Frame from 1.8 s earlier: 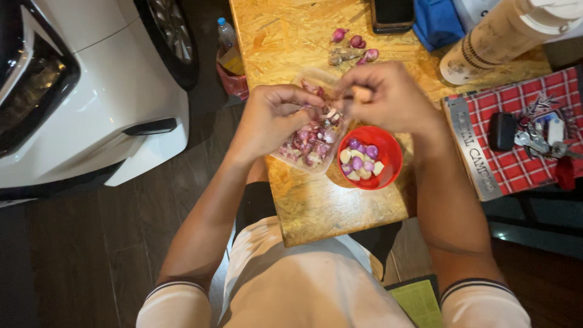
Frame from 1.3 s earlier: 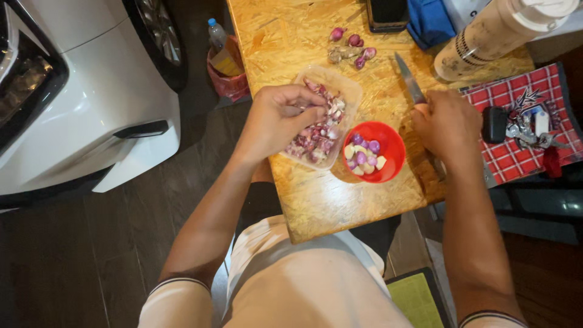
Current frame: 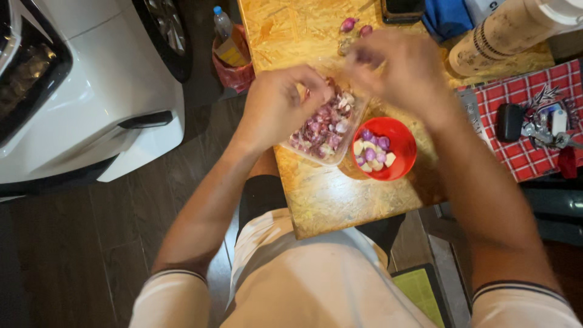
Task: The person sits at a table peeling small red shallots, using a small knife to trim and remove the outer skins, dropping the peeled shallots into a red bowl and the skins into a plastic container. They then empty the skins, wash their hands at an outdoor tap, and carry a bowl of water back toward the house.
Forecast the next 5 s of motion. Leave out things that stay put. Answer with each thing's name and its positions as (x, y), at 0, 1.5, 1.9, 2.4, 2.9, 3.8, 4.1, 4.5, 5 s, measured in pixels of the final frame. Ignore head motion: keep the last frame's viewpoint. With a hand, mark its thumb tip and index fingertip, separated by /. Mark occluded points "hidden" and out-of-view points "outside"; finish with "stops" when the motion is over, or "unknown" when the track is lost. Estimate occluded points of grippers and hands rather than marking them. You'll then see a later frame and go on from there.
small red shallot: hidden hidden (343, 86) (360, 59) stops
left hand: (326, 101)/(323, 97) (307, 140)/(307, 121) (301, 132)/(315, 115) (319, 101)/(316, 97) (327, 88)/(324, 89) (326, 96)/(326, 86) (302, 115)/(312, 98) (302, 119)/(305, 104) (329, 115)/(327, 90)
right hand: (347, 69)/(353, 57) (329, 124)/(326, 109) (349, 84)/(341, 94) (364, 58)/(361, 57) (357, 77)/(362, 61) (336, 125)/(331, 114) (336, 140)/(326, 127) (329, 146)/(326, 136) (331, 102)/(335, 113)

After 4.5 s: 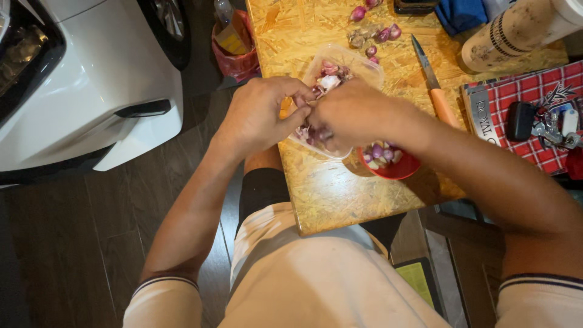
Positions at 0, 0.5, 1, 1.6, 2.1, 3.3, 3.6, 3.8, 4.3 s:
small red shallot: hidden (330, 92) (330, 99) (330, 91) (326, 92) (316, 89) (329, 97) (328, 96) (333, 89)
left hand: (306, 112)/(309, 96) (334, 109)/(332, 83) (328, 116)/(330, 93) (318, 96)/(328, 81) (321, 102)/(325, 84) (316, 92)/(329, 78) (325, 103)/(330, 86) (317, 94)/(326, 88) (316, 76)/(327, 78)
right hand: (332, 140)/(328, 129) (336, 95)/(339, 106) (337, 101)/(338, 105) (352, 100)/(349, 102) (339, 114)/(346, 99) (344, 113)/(354, 105) (340, 109)/(336, 79) (334, 107)/(328, 83) (348, 92)/(353, 89)

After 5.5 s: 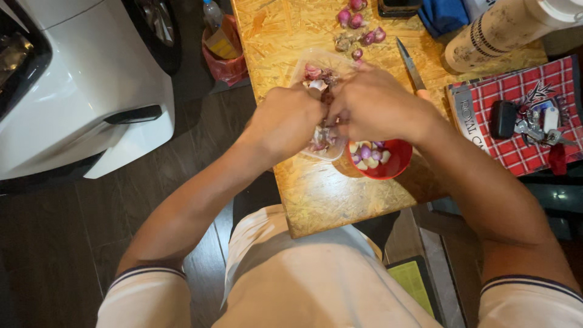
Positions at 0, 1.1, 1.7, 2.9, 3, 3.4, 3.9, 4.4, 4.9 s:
small red shallot: hidden (321, 95) (304, 90) (324, 110) (324, 110) (320, 103) (322, 96) (310, 103) (321, 108)
left hand: (310, 118)/(312, 117) (312, 104)/(325, 86) (293, 93)/(312, 80) (315, 120)/(331, 97) (314, 118)/(331, 96) (314, 111)/(328, 91) (319, 102)/(328, 78) (301, 102)/(316, 83) (312, 102)/(318, 96)
right hand: (339, 135)/(336, 125) (344, 98)/(334, 83) (323, 113)/(322, 79) (332, 124)/(338, 113) (333, 124)/(338, 114) (336, 111)/(341, 106) (336, 106)/(344, 103) (341, 104)/(341, 95) (319, 119)/(325, 95)

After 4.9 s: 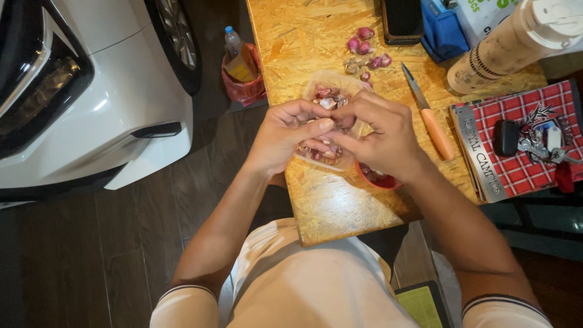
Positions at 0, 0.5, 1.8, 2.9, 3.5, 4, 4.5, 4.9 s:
small red shallot: (332, 124) (321, 131) hidden (384, 61) stops
small red shallot: hidden hidden hidden hidden (331, 109) (323, 118) (326, 102) (329, 101)
left hand: (323, 120)/(328, 114) (336, 141)/(343, 108) (301, 137)/(309, 119) (290, 116)/(306, 95) (329, 122)/(334, 99) (321, 130)/(328, 111) (322, 111)/(323, 89) (326, 109)/(331, 90)
right hand: (330, 135)/(336, 113) (343, 128)/(343, 118) (369, 55)/(371, 37) (314, 142)/(317, 131) (342, 109)/(327, 114) (345, 119)/(332, 99) (338, 105)/(337, 105) (340, 105)/(346, 99)

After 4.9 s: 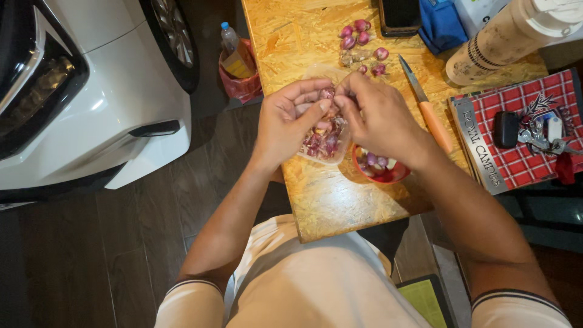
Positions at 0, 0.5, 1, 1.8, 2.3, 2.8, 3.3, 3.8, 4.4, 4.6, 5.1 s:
small red shallot: (327, 95) (326, 111) (329, 110) (324, 109) (328, 110) (327, 101) (319, 101) (331, 115) (328, 105) hidden hidden
left hand: (324, 103)/(328, 84) (320, 113)/(333, 108) (319, 110)/(327, 100) (326, 120)/(319, 87) (325, 120)/(318, 89) (326, 107)/(325, 88) (315, 99)/(320, 88) (324, 116)/(332, 95) (305, 104)/(313, 95) (308, 101)/(317, 89) (307, 102)/(306, 90)
right hand: (338, 99)/(344, 93) (335, 119)/(340, 109) (338, 113)/(340, 108) (331, 118)/(322, 96) (337, 105)/(332, 100) (334, 96)/(336, 89) (343, 102)/(345, 97) (334, 110)/(335, 101) (332, 112)/(331, 104) (335, 104)/(337, 96) (354, 50)/(360, 37)

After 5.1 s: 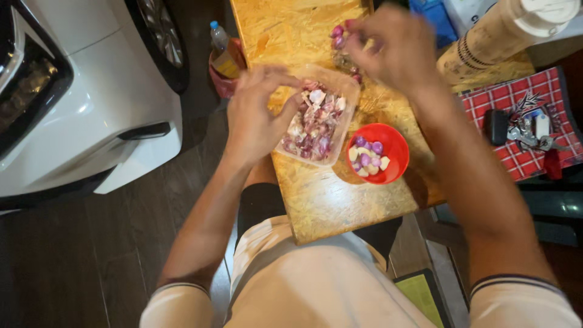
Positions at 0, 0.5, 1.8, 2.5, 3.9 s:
small red shallot: hidden hidden (316, 119) (328, 76) hidden
left hand: (299, 103)/(297, 90) (303, 120)/(310, 103) (312, 128)/(314, 108) (305, 104)/(303, 90) (324, 134)/(313, 114)
right hand: (345, 50)/(351, 37) (334, 105)/(330, 96) (329, 120)/(319, 111) (328, 77)/(332, 67) (344, 101)/(342, 92)

